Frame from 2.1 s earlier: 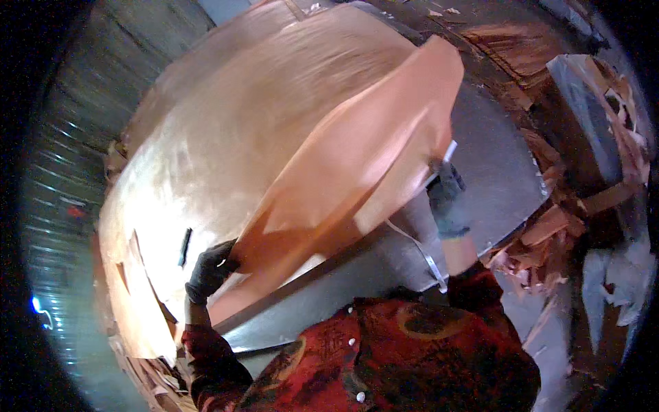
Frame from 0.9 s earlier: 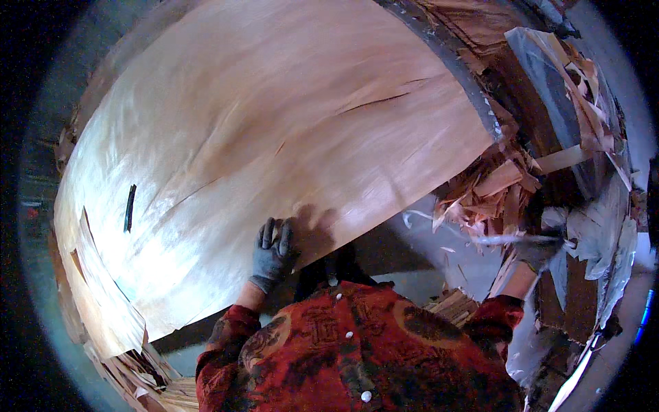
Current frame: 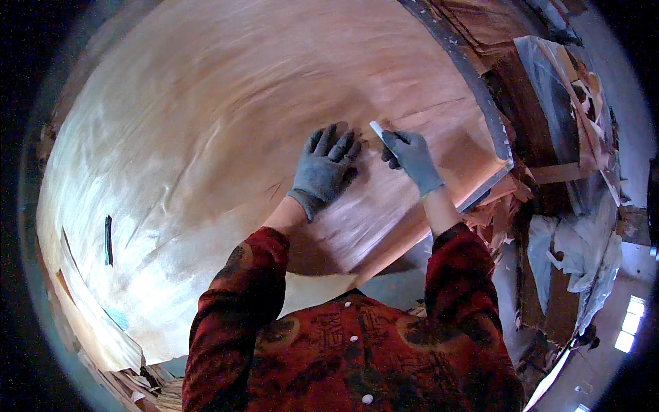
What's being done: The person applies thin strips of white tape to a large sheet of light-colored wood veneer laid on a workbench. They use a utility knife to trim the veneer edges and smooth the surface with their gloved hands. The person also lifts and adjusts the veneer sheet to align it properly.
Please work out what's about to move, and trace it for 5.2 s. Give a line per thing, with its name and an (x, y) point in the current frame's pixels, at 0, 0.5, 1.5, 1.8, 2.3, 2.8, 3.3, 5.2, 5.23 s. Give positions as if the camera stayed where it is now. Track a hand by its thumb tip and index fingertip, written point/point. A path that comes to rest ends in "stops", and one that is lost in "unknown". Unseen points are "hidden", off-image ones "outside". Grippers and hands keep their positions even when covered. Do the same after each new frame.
long white tape strip: (379, 131) (393, 146) (379, 215) (304, 198) (285, 174) (272, 180) (291, 183) (147, 250) (147, 249)
left hand: (352, 170)/(360, 141) (365, 165)/(379, 137) (262, 205)/(233, 177) (277, 187)/(247, 156) (280, 190)/(257, 156) (280, 183)/(270, 159) (284, 199)/(290, 176) (169, 248)/(155, 230) (169, 250)/(157, 232)
right hand: (382, 133)/(382, 147) (389, 146)/(395, 154) (383, 214)/(376, 211) (324, 198)/(322, 203) (309, 173)/(306, 184) (296, 178)/(298, 188) (305, 178)/(316, 184) (180, 228)/(189, 235) (180, 227)/(190, 234)

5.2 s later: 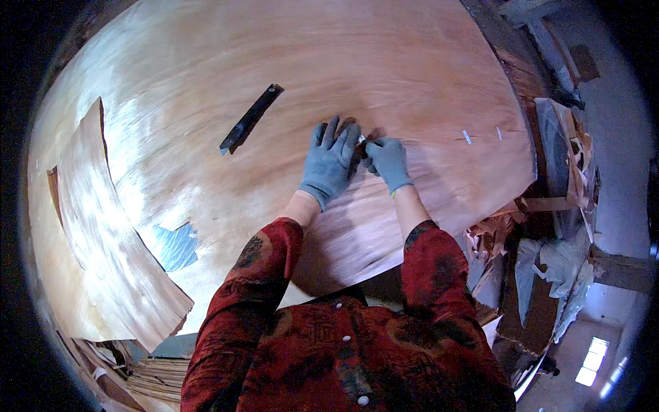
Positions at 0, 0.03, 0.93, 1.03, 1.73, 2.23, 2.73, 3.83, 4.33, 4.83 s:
long white tape strip: (362, 139) (362, 139) (435, 200) (432, 199) (500, 182) (462, 164) (394, 138) stops
black utility knife: (251, 119) (251, 119) (251, 119) (251, 119) (251, 119) (251, 119) (250, 122) (173, 280) hidden (212, 262)
small wood veneer piece: (108, 237) (108, 237) (108, 237) (108, 237) (108, 237) (108, 237) (131, 228) (129, 264) (136, 172) (160, 170)
left hand: (356, 154)/(358, 128) (357, 156)/(362, 131) (384, 154)/(404, 135) (398, 153)/(415, 135) (378, 177)/(399, 157) (215, 335)/(191, 335) (145, 322)/(131, 334) (159, 355)/(158, 340) (197, 266)/(209, 248) (112, 263)/(125, 258)
right hand: (363, 142)/(365, 154) (365, 141)/(367, 153) (403, 136)/(406, 149) (405, 142)/(409, 150) (506, 132)/(500, 137) (383, 95)/(391, 78) (255, 106)/(281, 72) (192, 275)/(194, 270) (76, 262)/(63, 254) (238, 222)/(228, 217)

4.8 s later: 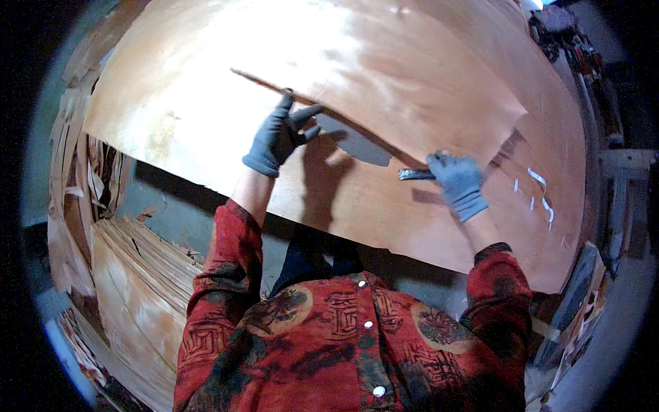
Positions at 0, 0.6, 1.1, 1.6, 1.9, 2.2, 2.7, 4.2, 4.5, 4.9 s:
black utility knife: (420, 174) (407, 211) (417, 220) (384, 179) (397, 168) (398, 164) (284, 93) (444, 176) (484, 170) (314, 81)
small wood veneer piece: (391, 82) (374, 114) (362, 116) (354, 117) (371, 117) stops
left hand: (287, 95)/(300, 105) (272, 125)/(253, 126) (272, 122)/(277, 128) (253, 140)/(253, 142) (276, 107)/(263, 84) (278, 109)/(270, 86) (273, 108)/(266, 86) (291, 118)/(281, 88) (297, 122)/(284, 99) (325, 130)/(312, 107)
right hand: (438, 166)/(434, 157) (421, 200)/(414, 193) (428, 208)/(420, 200) (393, 165)/(392, 157) (397, 168)/(422, 154) (396, 161)/(403, 161) (297, 106)/(305, 104) (450, 182)/(448, 179) (481, 174)/(481, 172) (328, 90)/(331, 85)

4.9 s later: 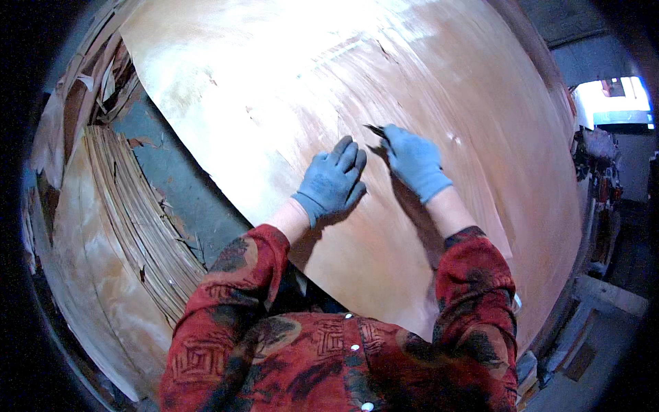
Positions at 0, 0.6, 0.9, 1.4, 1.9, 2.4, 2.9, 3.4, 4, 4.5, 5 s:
black utility knife: (382, 133) (369, 132) (422, 183) (444, 268) (456, 288) (494, 203) (520, 367) hidden hidden hidden (482, 290)
small wood veneer piece: (412, 175) (412, 175) (412, 175) (412, 175) (412, 175) (407, 172) (460, 261) (364, 328) (324, 343) (369, 361) hidden
left hand: (363, 184)/(363, 154) (360, 186)/(362, 156) (357, 182)/(362, 159) (352, 178)/(356, 155) (357, 181)/(360, 155) (355, 185)/(358, 156) (373, 164)/(360, 151) (369, 170)/(355, 144) (268, 295)/(286, 282) (290, 281)/(294, 273) (468, 256)/(493, 232)
right hand: (386, 143)/(391, 139) (383, 138)/(384, 133) (425, 192)/(431, 192) (442, 274)/(448, 277) (453, 291)/(460, 287) (486, 205)/(495, 201) (517, 357)/(527, 354) outside (346, 411)/outside outside (475, 294)/(489, 292)

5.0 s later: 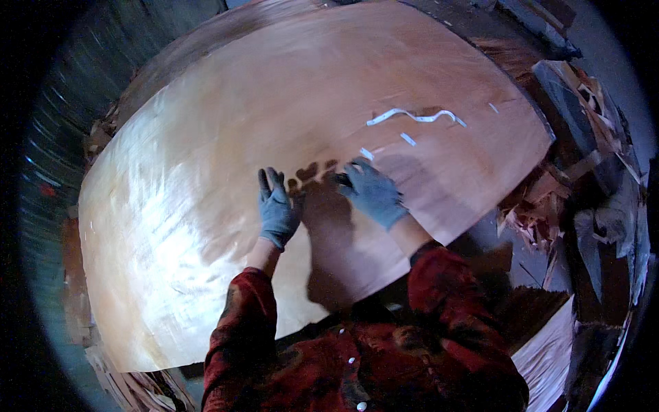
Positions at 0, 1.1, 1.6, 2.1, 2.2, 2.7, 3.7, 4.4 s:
long white tape strip: (416, 116) (423, 118) (458, 123) (529, 195) (465, 228) (285, 229) (307, 253) (361, 267)
black utility knife: (342, 180) (328, 145) (328, 145) (327, 135) stops
left hand: (299, 195)/(269, 170) (316, 182)/(300, 159) (316, 184)/(298, 160) (298, 166)/(275, 144) (277, 182)/(243, 157) (261, 260)/(229, 235) (294, 248)/(301, 231) (265, 303)/(264, 284)
right hand: (346, 190)/(351, 169) (385, 132)/(388, 132) (479, 117)/(474, 114) (526, 200)/(522, 201) (464, 237)/(464, 235) (297, 229)/(295, 231) (314, 250)/(316, 255) (371, 242)/(367, 237)

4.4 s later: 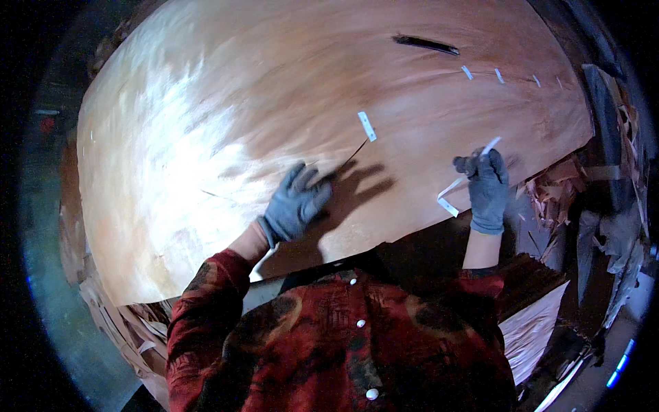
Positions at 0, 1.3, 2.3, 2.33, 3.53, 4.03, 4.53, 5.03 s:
long white tape strip: (458, 182) (498, 214) (265, 290) (264, 292) (233, 201) (219, 208) (224, 201) (249, 210)
left hand: (324, 213)/(333, 188) (284, 221)/(289, 193) (199, 175)/(171, 157) (201, 173)/(171, 155) (205, 181)/(187, 164) (208, 179)/(203, 163) (209, 176)/(203, 161) (221, 189)/(197, 161)
right hand: (477, 158)/(472, 152) (540, 228)/(536, 227) (281, 272)/(288, 277) (279, 272)/(285, 277) (218, 174)/(221, 176) (215, 202)/(219, 213) (228, 214)/(229, 222) (247, 212)/(253, 220)

